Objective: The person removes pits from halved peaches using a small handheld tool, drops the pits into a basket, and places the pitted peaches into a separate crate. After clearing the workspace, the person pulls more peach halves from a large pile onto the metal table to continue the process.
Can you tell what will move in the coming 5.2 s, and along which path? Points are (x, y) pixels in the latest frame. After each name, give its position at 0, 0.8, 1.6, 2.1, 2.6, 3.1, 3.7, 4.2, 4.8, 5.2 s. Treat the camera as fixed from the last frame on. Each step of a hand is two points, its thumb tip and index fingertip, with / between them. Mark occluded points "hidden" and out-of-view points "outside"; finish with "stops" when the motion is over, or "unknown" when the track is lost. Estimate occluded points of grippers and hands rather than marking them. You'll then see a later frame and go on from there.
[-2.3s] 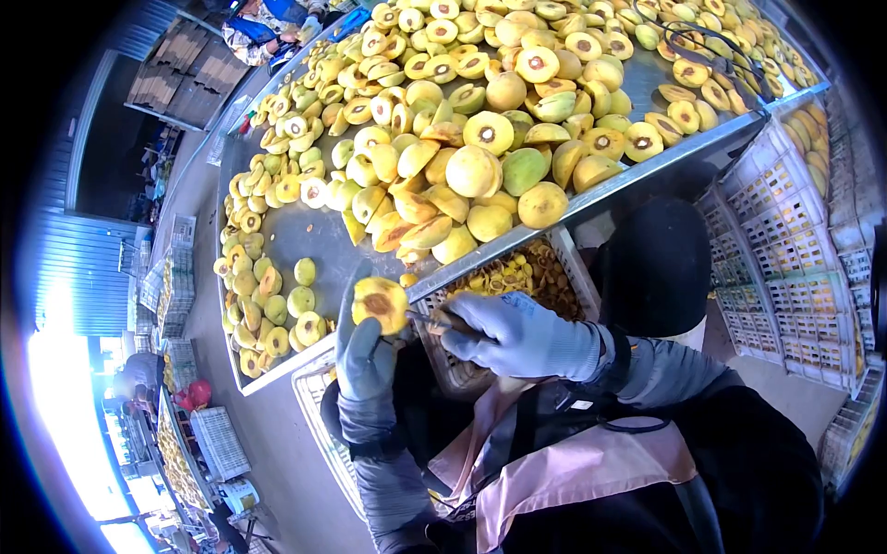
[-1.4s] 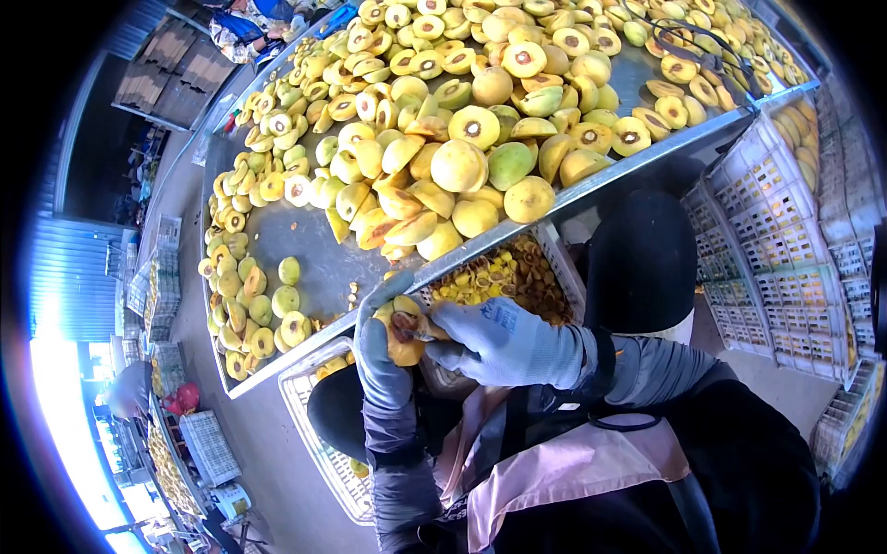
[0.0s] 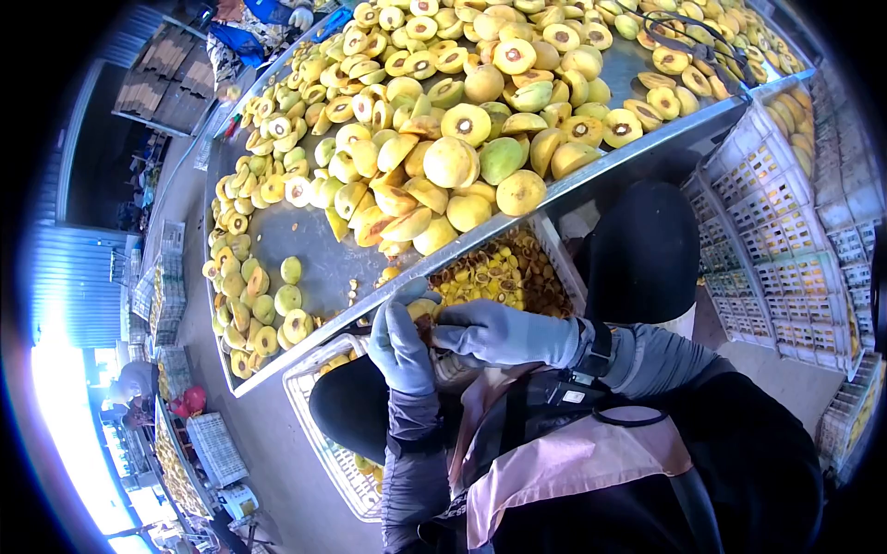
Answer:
small metal pitting tool: (434, 328) (452, 335) (396, 289) (409, 298) (422, 320) (428, 325) (446, 319) (450, 343) (420, 300) (399, 289)
orange-yellow peach half: (371, 227) (371, 227) (370, 292) (383, 297) (405, 314) (404, 309) (376, 345) hidden hidden hidden
yellow peach half: (335, 223) (335, 223) (335, 223) (335, 223) (335, 223) (335, 223) (335, 223) (335, 223) (332, 249) (372, 291)
left hand: (390, 306)/(414, 288) (303, 355)/(283, 329) (351, 300)/(363, 271) (347, 308)/(366, 270) (412, 319)/(404, 290) (379, 303)/(381, 282) (328, 339)/(357, 310) (277, 332)/(267, 310) (343, 246)/(336, 231) (353, 287)/(360, 264)
right hand: (434, 338)/(437, 344) (478, 344)/(478, 333) (407, 315)/(410, 286) (418, 322)/(420, 296) (431, 344)/(432, 318) (429, 347)/(436, 348) (444, 333)/(442, 337) (469, 350)/(463, 333) (423, 325)/(423, 300) (406, 318)/(409, 292)

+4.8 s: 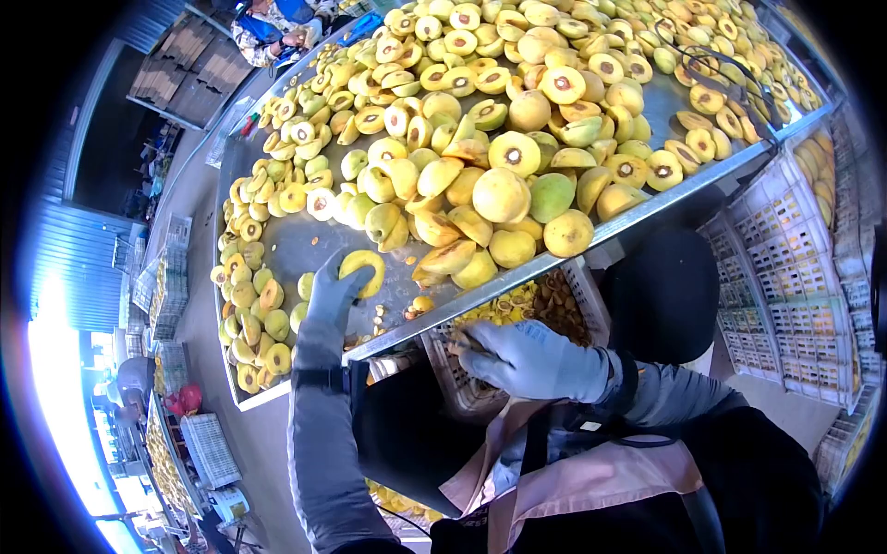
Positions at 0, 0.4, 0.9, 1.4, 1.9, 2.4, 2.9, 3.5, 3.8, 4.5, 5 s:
small metal pitting tool: (464, 339) (449, 331) (459, 338) (463, 336) (491, 285) (468, 335) (464, 347) (465, 354) (471, 366) (477, 366) (481, 366)
yellow peach half: (362, 273) (417, 330) (433, 332) (435, 333) (470, 326) (453, 357) (430, 342) (447, 346) (455, 354) (462, 352) (471, 353)
left hand: (375, 271)/(365, 253) (398, 325)/(402, 298) (417, 337)/(404, 301) (402, 346)/(398, 303) (488, 360)/(428, 298) (419, 342)/(445, 315) (382, 344)/(411, 309) (411, 362)/(414, 314) (409, 344)/(435, 315) (419, 342)/(446, 324) (441, 349)/(454, 329)
right hand: (468, 367)/(467, 339) (456, 362)/(459, 335) (469, 369)/(468, 347) (470, 363)/(471, 350) (502, 318)/(474, 287) (473, 363)/(468, 319) (475, 373)/(478, 341) (477, 377)/(483, 358) (484, 389)/(490, 373) stops

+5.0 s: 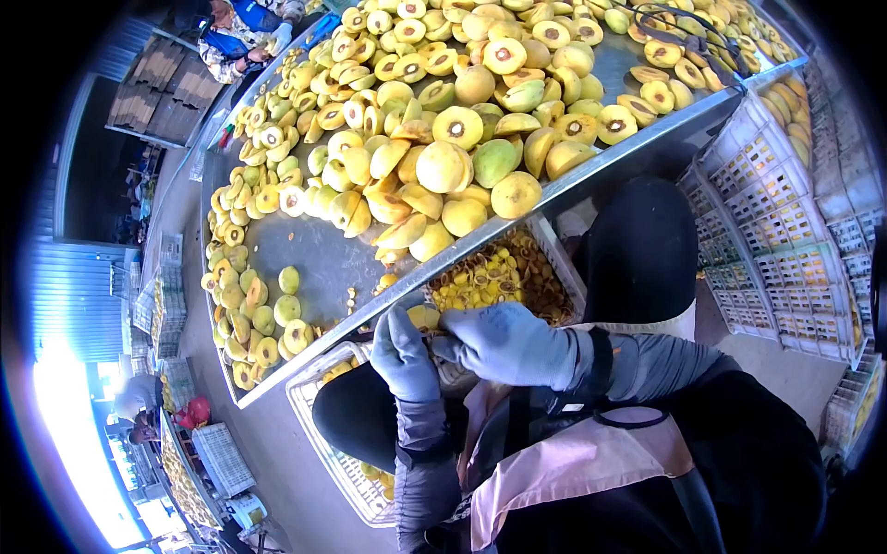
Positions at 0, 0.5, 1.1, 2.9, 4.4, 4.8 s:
small metal pitting tool: (435, 332) (434, 336) (437, 339) hidden (418, 347) (427, 344)
yellow peach half: (423, 320) (424, 327) (391, 350) hidden hidden hidden
yellow peach half: hidden hidden (397, 238) hidden (392, 339) (404, 335)
left hand: (392, 317)/(410, 299) (388, 322)/(421, 307) (338, 343)/(383, 317) (364, 341)/(361, 310) (349, 336)/(375, 303) (354, 332)/(395, 305)
right hand: (439, 351)/(446, 337) (443, 350)/(442, 337) (442, 353)/(442, 339) (430, 353)/(422, 328) (429, 364)/(434, 345) (444, 369)/(442, 349)

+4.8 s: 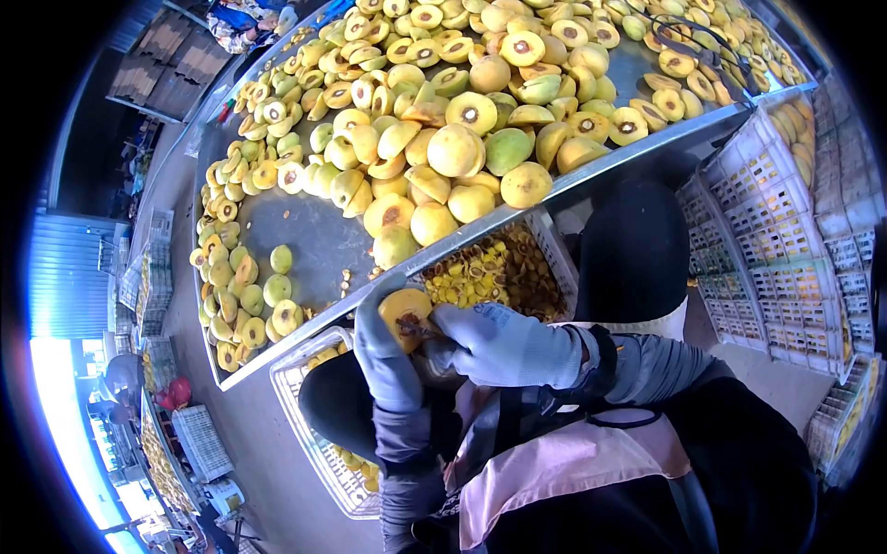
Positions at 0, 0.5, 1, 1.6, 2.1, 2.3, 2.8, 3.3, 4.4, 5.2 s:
small metal pitting tool: (428, 330) (430, 331) (438, 330) (468, 337) (454, 305) (420, 261) (433, 261) (411, 281) (435, 312) (440, 316)
yellow peach half: (406, 319) (416, 311) (425, 314) (294, 435) hidden hidden hidden hidden hidden hidden
yellow peach half: (395, 247) (395, 247) (395, 247) (395, 247) (381, 241) (393, 245) (382, 243) (387, 285) (422, 291) (430, 300)
left hand: (355, 312)/(397, 287) (375, 310)/(398, 284) (388, 300)/(422, 289) (262, 403)/(271, 396) (381, 248)/(355, 241) (362, 247)/(348, 231) (384, 249)/(366, 235) (402, 283)/(373, 259) (377, 279)/(403, 268) (398, 292)/(415, 281)
right hand: (444, 357)/(443, 336) (438, 362)/(441, 365) (437, 343)/(441, 343) (479, 342)/(483, 329) (464, 321)/(463, 300) (427, 283)/(441, 282) (436, 284)/(442, 279) (422, 308)/(427, 287) (438, 337)/(447, 319) (440, 333)/(441, 316)

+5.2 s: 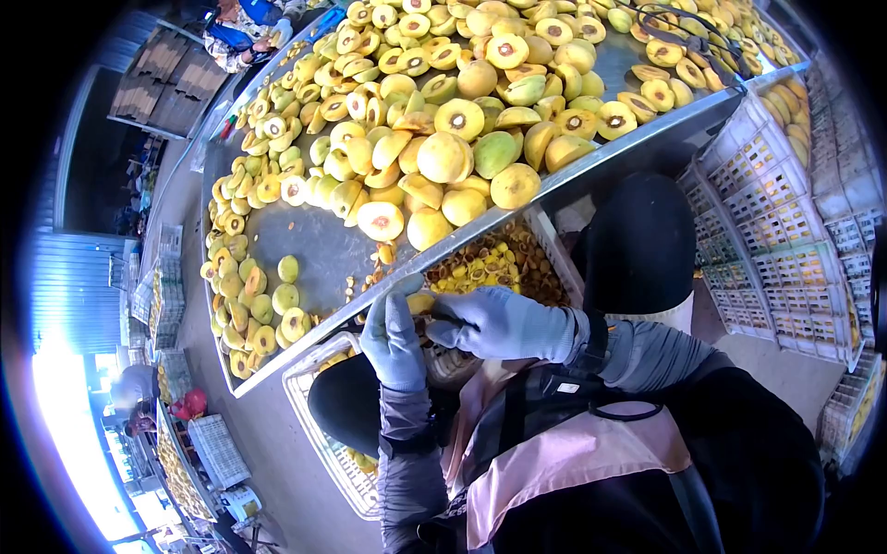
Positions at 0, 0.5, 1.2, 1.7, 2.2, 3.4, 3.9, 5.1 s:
small metal pitting tool: (434, 317) (439, 313) (444, 283) (409, 274) (417, 290) (445, 329) (439, 320) (434, 328)
yellow peach half: (420, 302) (363, 363) hidden hidden hidden hidden hidden hidden
orange-yellow peach half: (380, 220) (380, 220) (387, 224) (386, 278) (398, 287) (300, 421) hidden hidden
yellow-green peach half: (349, 201) (349, 201) (349, 201) (349, 201) (349, 201) (349, 201) (350, 201) (242, 296)
left hand: (392, 296)/(410, 285) (325, 351)/(364, 340) (379, 235)/(371, 207) (366, 272)/(386, 256) (355, 279)/(394, 267) (270, 406)/(282, 390) (346, 217)/(334, 191) (244, 301)/(234, 282)
right hand: (434, 333)/(436, 317) (440, 339)/(439, 319) (453, 301)/(459, 282) (416, 298)/(421, 274) (427, 310)/(427, 284) (452, 343)/(449, 332) (463, 341)/(444, 314) (441, 344)/(440, 324)

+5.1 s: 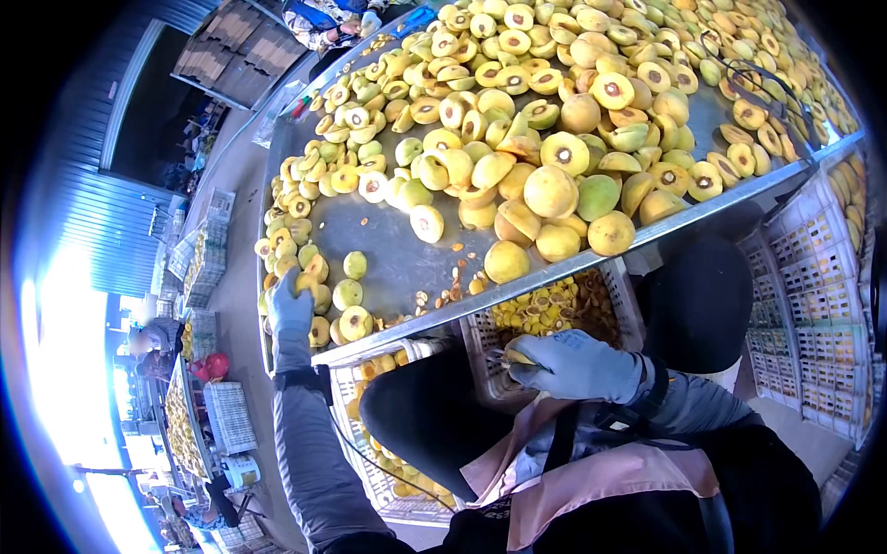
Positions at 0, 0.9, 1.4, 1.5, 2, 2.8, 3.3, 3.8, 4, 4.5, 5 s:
small metal pitting tool: (513, 357) (503, 349) (497, 346) (499, 349) (495, 355) (489, 364) (483, 364) (490, 367) (496, 357) hidden hidden
small green peach half: (355, 265) (377, 283) stops
orange peach half: hidden hidden hidden hidden (258, 280) (258, 280) (258, 280) (258, 280) (258, 280) (267, 282) (264, 247)
left hand: (304, 289)/(295, 268) (375, 313)/(362, 267) (342, 269)/(334, 239) (334, 272)/(326, 248) (390, 359)/(370, 358) (323, 329)/(279, 303) (319, 310)/(278, 292) (350, 290)/(341, 266) (294, 261)/(284, 244) (268, 284)/(259, 276) (260, 243)/(255, 244)
right hand: (519, 375)/(518, 354) (511, 368)/(510, 345) (505, 362)/(505, 342) (504, 368)/(504, 346) (499, 373)/(499, 354) (492, 378)/(493, 359) (486, 377)/(487, 360) (494, 384)/(494, 364) (498, 373)/(508, 358) (473, 344)/(469, 319) (507, 356)/(502, 339)

